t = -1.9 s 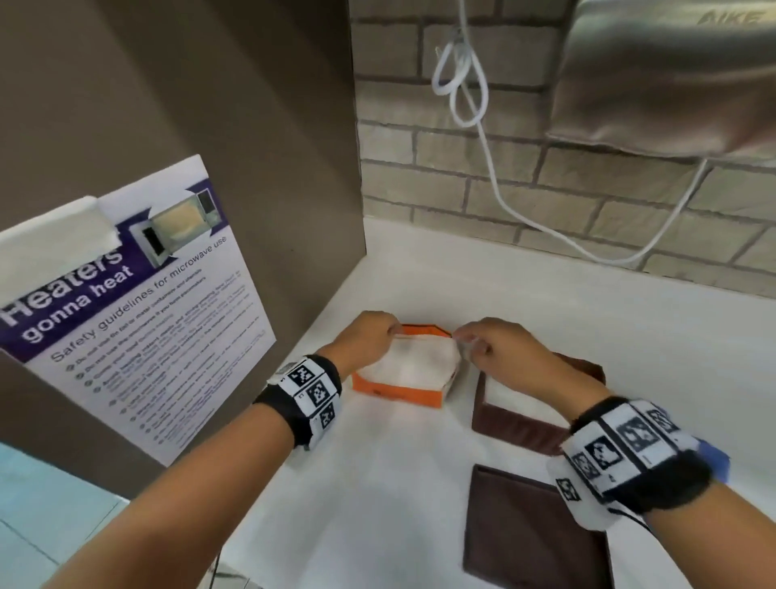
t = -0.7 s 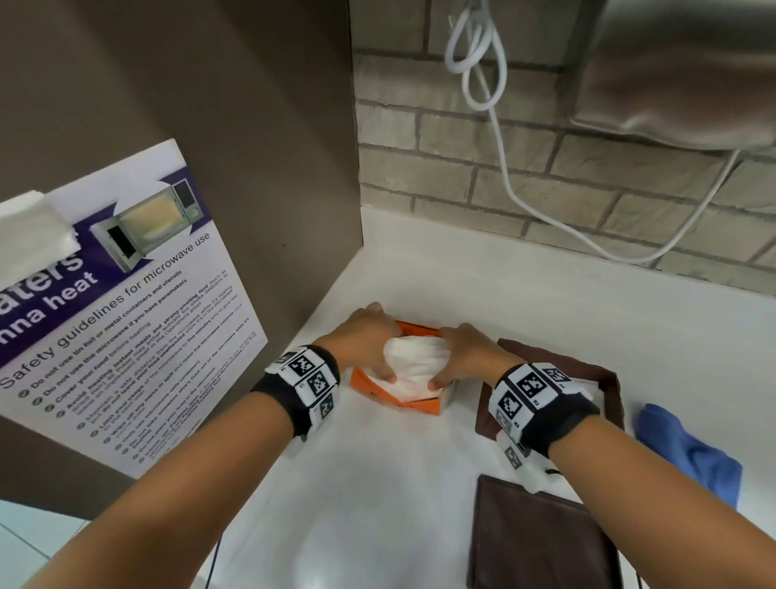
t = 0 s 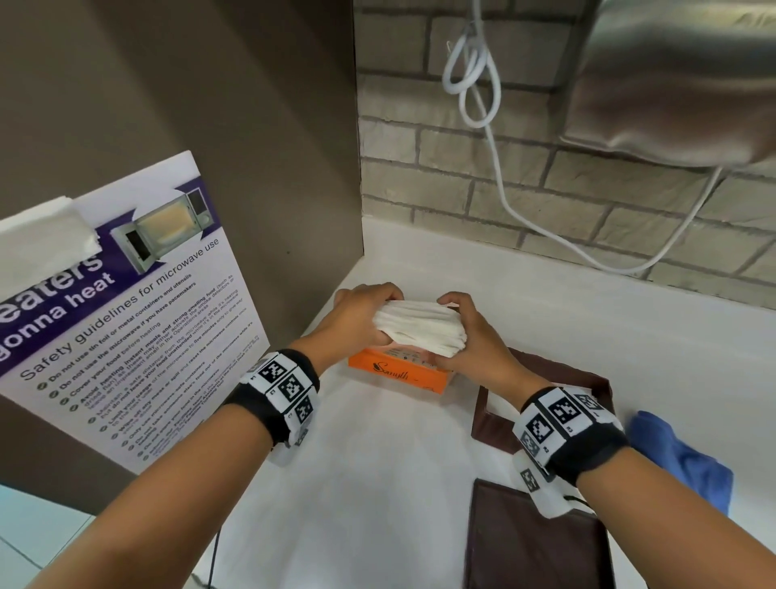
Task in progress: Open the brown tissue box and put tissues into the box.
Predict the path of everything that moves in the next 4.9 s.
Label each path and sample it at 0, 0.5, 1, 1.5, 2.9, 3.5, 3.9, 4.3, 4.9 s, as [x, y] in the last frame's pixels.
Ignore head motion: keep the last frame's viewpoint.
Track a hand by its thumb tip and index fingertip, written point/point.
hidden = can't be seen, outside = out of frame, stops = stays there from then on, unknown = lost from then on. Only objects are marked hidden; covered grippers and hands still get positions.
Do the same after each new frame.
stack of white tissues: [420, 328] [411, 326] [403, 317] [439, 285] [582, 348] [573, 328] [550, 314] [539, 303] [566, 333]
left hand: [393, 337]/[398, 305] [373, 347]/[376, 300] [352, 352]/[347, 320] [360, 320]/[345, 307] [535, 310]/[537, 295] [501, 283]/[507, 286] [545, 281]/[488, 269] [529, 282]/[469, 256] [562, 305]/[497, 251]
right hand: [426, 359]/[437, 309] [438, 338]/[438, 314] [419, 324]/[430, 302] [459, 294]/[447, 286] [623, 338]/[700, 296] [612, 333]/[588, 320] [605, 314]/[599, 314] [618, 309]/[597, 310] [601, 285]/[568, 288]

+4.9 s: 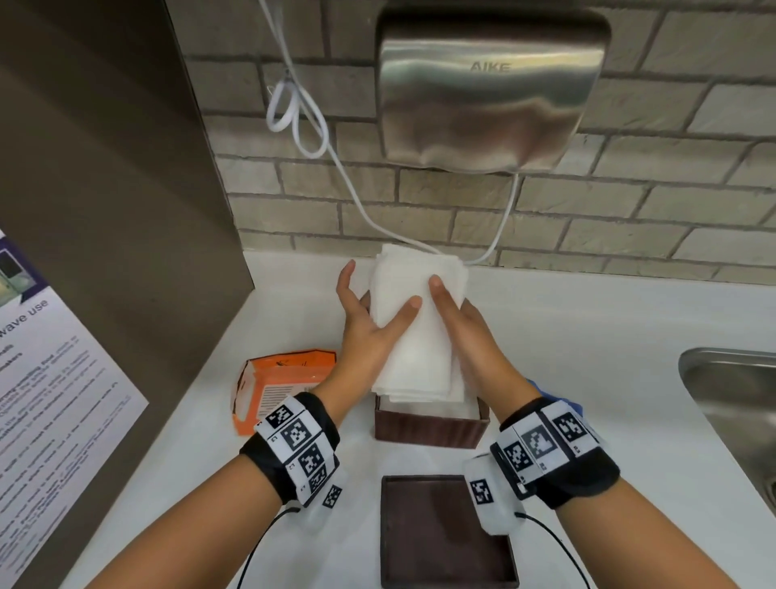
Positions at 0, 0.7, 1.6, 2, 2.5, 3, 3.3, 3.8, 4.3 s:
stack of white tissues: [420, 323] [398, 310] [392, 318] [404, 296] [424, 325] [422, 337] [425, 355] [432, 374] [430, 385]
left hand: [411, 300]/[353, 263] [404, 283]/[349, 264] [387, 287]/[344, 282] [386, 268]/[383, 263] [388, 286]/[374, 286] [392, 306]/[375, 300] [388, 324]/[376, 306] [414, 363]/[407, 341] [407, 374]/[398, 347]
right hand: [430, 277]/[418, 284] [427, 298]/[437, 283] [418, 314]/[427, 308] [421, 307]/[408, 300] [453, 298]/[448, 298] [452, 306]/[454, 303] [478, 335]/[457, 299] [450, 381]/[456, 332] [443, 395]/[446, 350]

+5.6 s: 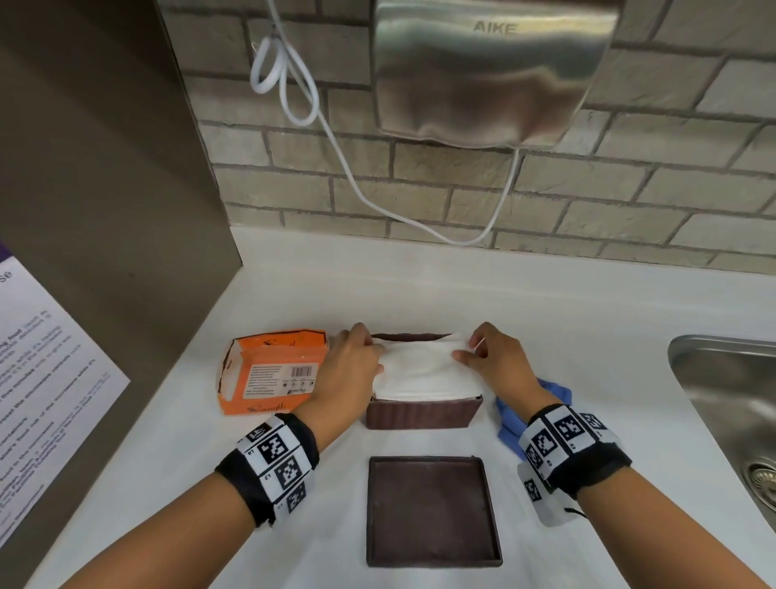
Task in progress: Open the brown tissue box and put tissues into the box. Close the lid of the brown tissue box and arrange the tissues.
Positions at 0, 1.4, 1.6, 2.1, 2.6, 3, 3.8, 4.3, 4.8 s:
flat brown tissue box lid: [432, 510] [432, 510] [432, 510] [432, 510] [432, 510] [432, 510] [464, 388] [417, 348] [425, 350]
left hand: [376, 359]/[380, 348] [387, 390]/[380, 351] [387, 391]/[380, 348] [386, 378]/[383, 342] [389, 369]/[386, 338] [364, 356]/[368, 326] [356, 349]/[377, 347] [372, 353]/[365, 369] [374, 347]/[366, 334]
right hand: [455, 352]/[471, 350] [457, 378]/[450, 354] [457, 385]/[456, 342] [446, 379]/[453, 347] [439, 385]/[454, 348] [466, 425]/[462, 391] [504, 344]/[498, 363] [448, 323]/[449, 323] [462, 326]/[481, 317]

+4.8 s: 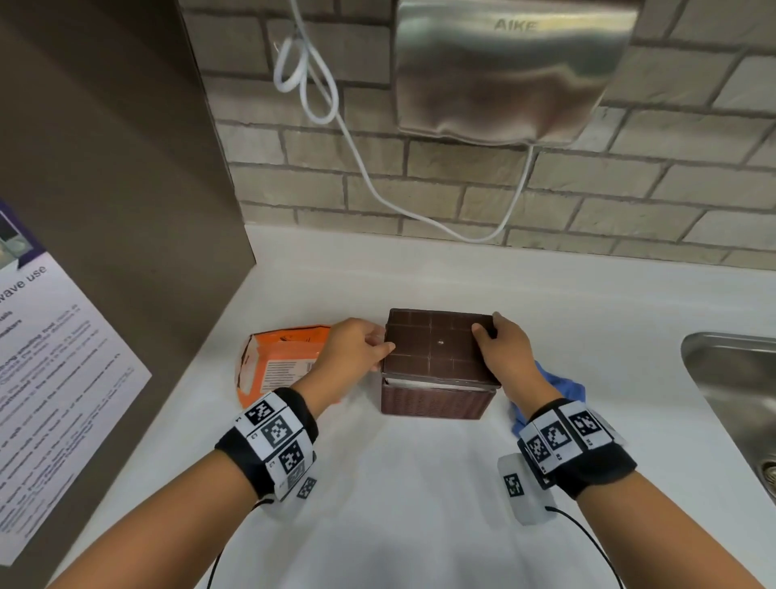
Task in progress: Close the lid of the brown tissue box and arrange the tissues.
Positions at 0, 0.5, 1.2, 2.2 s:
brown woven tissue box: [436, 386] [436, 386] [433, 386] [471, 364]
flat brown tissue box lid: [439, 346] [433, 351] [431, 357] [410, 362]
left hand: [390, 342]/[381, 330] [393, 345]/[382, 333] [408, 336]/[402, 344] [441, 399]/[463, 312]
right hand: [477, 322]/[495, 314] [468, 335]/[485, 317] [455, 333]/[449, 354] [518, 328]/[468, 363]

